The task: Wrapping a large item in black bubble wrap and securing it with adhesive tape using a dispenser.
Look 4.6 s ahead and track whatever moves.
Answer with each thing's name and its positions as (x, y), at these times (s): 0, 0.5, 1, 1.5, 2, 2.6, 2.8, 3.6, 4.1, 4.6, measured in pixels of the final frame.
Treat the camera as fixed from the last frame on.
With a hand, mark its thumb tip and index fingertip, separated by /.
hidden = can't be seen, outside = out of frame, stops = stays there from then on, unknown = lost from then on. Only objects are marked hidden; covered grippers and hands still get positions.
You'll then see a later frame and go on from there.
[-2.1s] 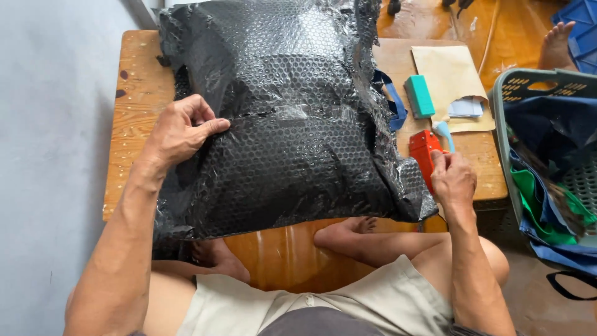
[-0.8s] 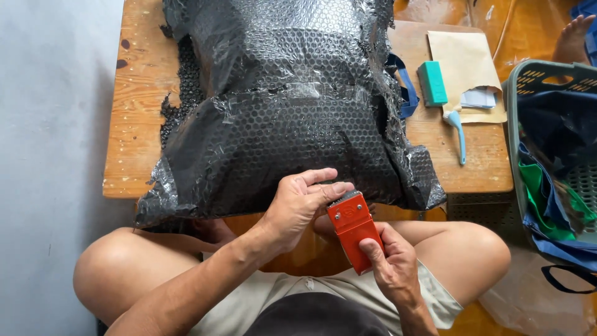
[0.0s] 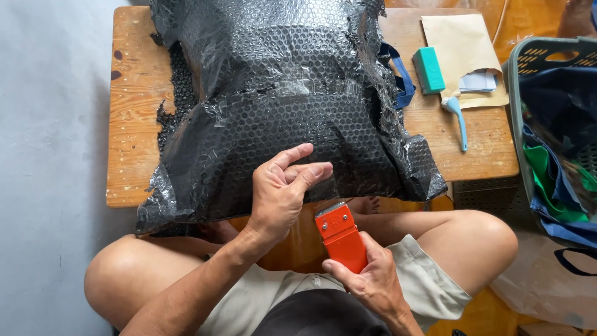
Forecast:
red tape dispenser: (341, 239) (367, 227) (472, 151) (433, 147) stops
strip of clear tape: (326, 189) (365, 206) (375, 173) (329, 156) (285, 159) (259, 117) (271, 88) (234, 110) (227, 105) (238, 108)
left hand: (317, 171)/(310, 146) (383, 259)/(394, 242) (335, 173)/(346, 133) (246, 141)/(302, 122) (209, 173)/(249, 129) (225, 120)/(184, 74) (194, 93)/(191, 82) (222, 106)/(218, 111) (212, 99)/(206, 85) (215, 102)/(201, 86)
right hand: (327, 266)/(336, 249) (355, 258)/(360, 247) (460, 159)/(477, 162) (422, 144)/(430, 129) (299, 159)/(294, 153) (272, 123)/(271, 113) (287, 82)/(285, 73) (223, 97)/(231, 86) (216, 101)/(218, 90) (225, 107)/(225, 93)

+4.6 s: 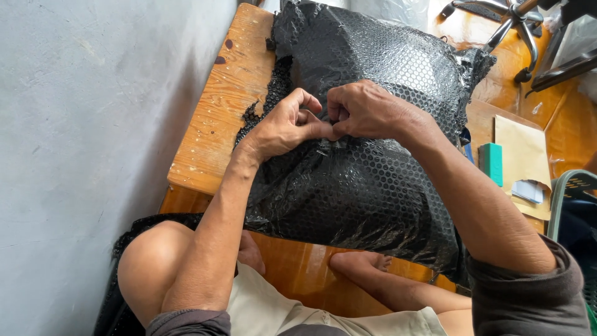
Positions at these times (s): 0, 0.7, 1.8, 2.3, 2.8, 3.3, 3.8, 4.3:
left hand: (332, 131)/(319, 110) (322, 136)/(305, 118) (316, 137)/(315, 126) (307, 131)/(316, 128) (354, 179)/(350, 132) (355, 181)/(344, 125) (356, 175)/(327, 121) (334, 158)/(299, 127)
right hand: (331, 137)/(336, 124) (329, 123)/(351, 66) (320, 174)/(331, 134) (320, 185)/(334, 138) (343, 193)/(379, 140) (398, 196)/(450, 161) (411, 192)/(434, 175) (409, 212)/(435, 176)

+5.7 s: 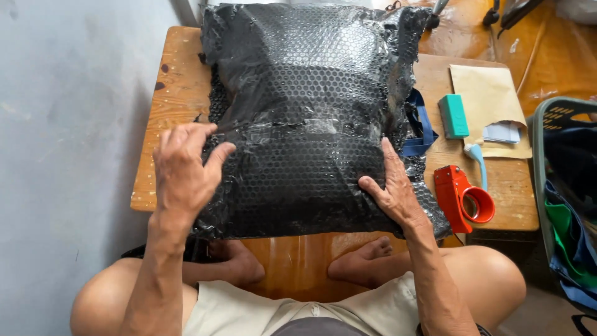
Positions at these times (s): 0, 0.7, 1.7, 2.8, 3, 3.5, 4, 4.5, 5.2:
red tape dispenser: (463, 199) (463, 199) (475, 211) (422, 244) (422, 250) (421, 260) (418, 263) (439, 249) (480, 174)
black bubble-wrapped package: (306, 121) (289, 115) stops
strip of clear tape: hidden hidden hidden hidden (419, 209) (421, 214) (417, 215) (456, 208) (450, 189)
left hand: (235, 146)/(217, 130) (391, 192)/(394, 153) (432, 174)/(415, 142) (415, 195)/(405, 174) (417, 196)/(405, 172) (418, 198)/(406, 173) (416, 198)/(404, 171) (454, 225)/(461, 188) (468, 228)/(474, 160)
right hand: (359, 183)/(383, 139) (475, 170)/(487, 147) (479, 221)/(485, 201) (405, 268)/(424, 250) (404, 275)/(419, 255) (400, 286)/(410, 264) (400, 287)/(408, 271) (426, 280)/(428, 260) (451, 183)/(481, 188)

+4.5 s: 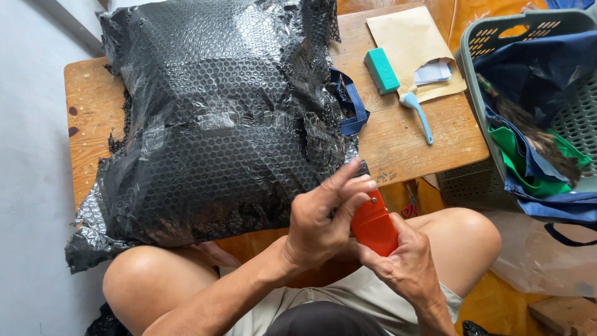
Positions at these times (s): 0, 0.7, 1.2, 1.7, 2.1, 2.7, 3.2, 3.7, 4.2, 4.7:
red tape dispenser: (373, 222) (410, 128) (408, 142) stops
strip of clear tape: (359, 183) (350, 164) (344, 150) (353, 151) (376, 117) (310, 109) (298, 114) (296, 111) (302, 110) (302, 110)
left hand: (366, 199)/(358, 162) (369, 203)/(354, 132) (274, 147)/(321, 120) (315, 174)/(320, 113) (312, 117)/(279, 69) (299, 122)/(264, 62) (300, 124)/(267, 65) (296, 127)/(265, 64) (304, 123)/(262, 63) (300, 114)/(258, 59)
right hand: (371, 254)/(368, 235) (389, 144)/(419, 141) (386, 136)/(388, 125) (363, 148)/(369, 133) (386, 124)/(403, 103) (318, 111)/(323, 84) (304, 115)/(313, 88) (289, 115)/(316, 87) (324, 88)/(342, 100) (332, 98)/(323, 96)

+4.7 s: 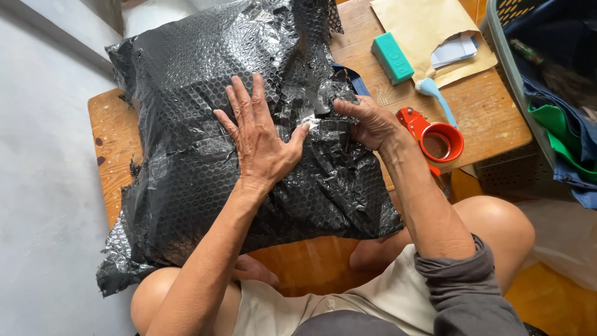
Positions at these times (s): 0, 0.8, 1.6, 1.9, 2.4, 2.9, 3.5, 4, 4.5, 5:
red tape dispenser: (429, 139) (429, 139) (429, 139) (429, 139) (429, 139) (429, 139) (424, 141) (426, 136) (380, 171) (343, 207)
left hand: (307, 126)/(256, 77) (306, 123)/(258, 81) (302, 128)/(261, 77) (279, 100)/(254, 70) (160, 146)/(143, 155) (162, 159)/(173, 167) (304, 117)/(286, 108) (286, 88)/(284, 69) (249, 153)/(310, 128) (272, 161)/(309, 147)
right hand: (337, 106)/(329, 103) (308, 126)/(337, 84) (311, 124)/(311, 101) (273, 182)/(291, 137) (275, 161)/(297, 127) (260, 129)/(279, 98) (400, 146)/(431, 135) (426, 139)/(442, 131) (409, 182)/(405, 154) (366, 215)/(363, 190)

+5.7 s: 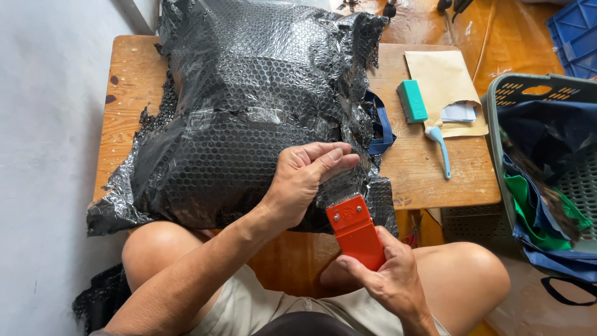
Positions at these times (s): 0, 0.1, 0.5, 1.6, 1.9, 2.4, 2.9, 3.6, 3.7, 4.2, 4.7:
red tape dispenser: (356, 232) (358, 239) (381, 243) (431, 181) stops
strip of clear tape: (340, 183) (344, 186) (349, 186) (365, 185) (352, 176) (372, 115) (361, 83) (327, 90) (321, 93) (322, 96) (319, 92)
left hand: (339, 157)/(348, 148) (341, 158)/(350, 148) (390, 230)/(406, 205) (327, 155)/(358, 150) (357, 160)/(357, 131) (369, 91)/(385, 55) (359, 58)/(347, 37) (325, 77)/(320, 40) (313, 70)/(312, 49) (317, 81)/(313, 35) (313, 84)/(318, 38)
right hand: (342, 263)/(351, 242) (343, 268)/(351, 248) (362, 257)/(368, 241) (366, 187)/(364, 184) (356, 176)/(353, 182) (370, 127)/(365, 140) (360, 101)/(359, 111) (333, 106)/(333, 117) (324, 112)/(327, 128) (343, 98)/(345, 104) (308, 131)/(315, 88)

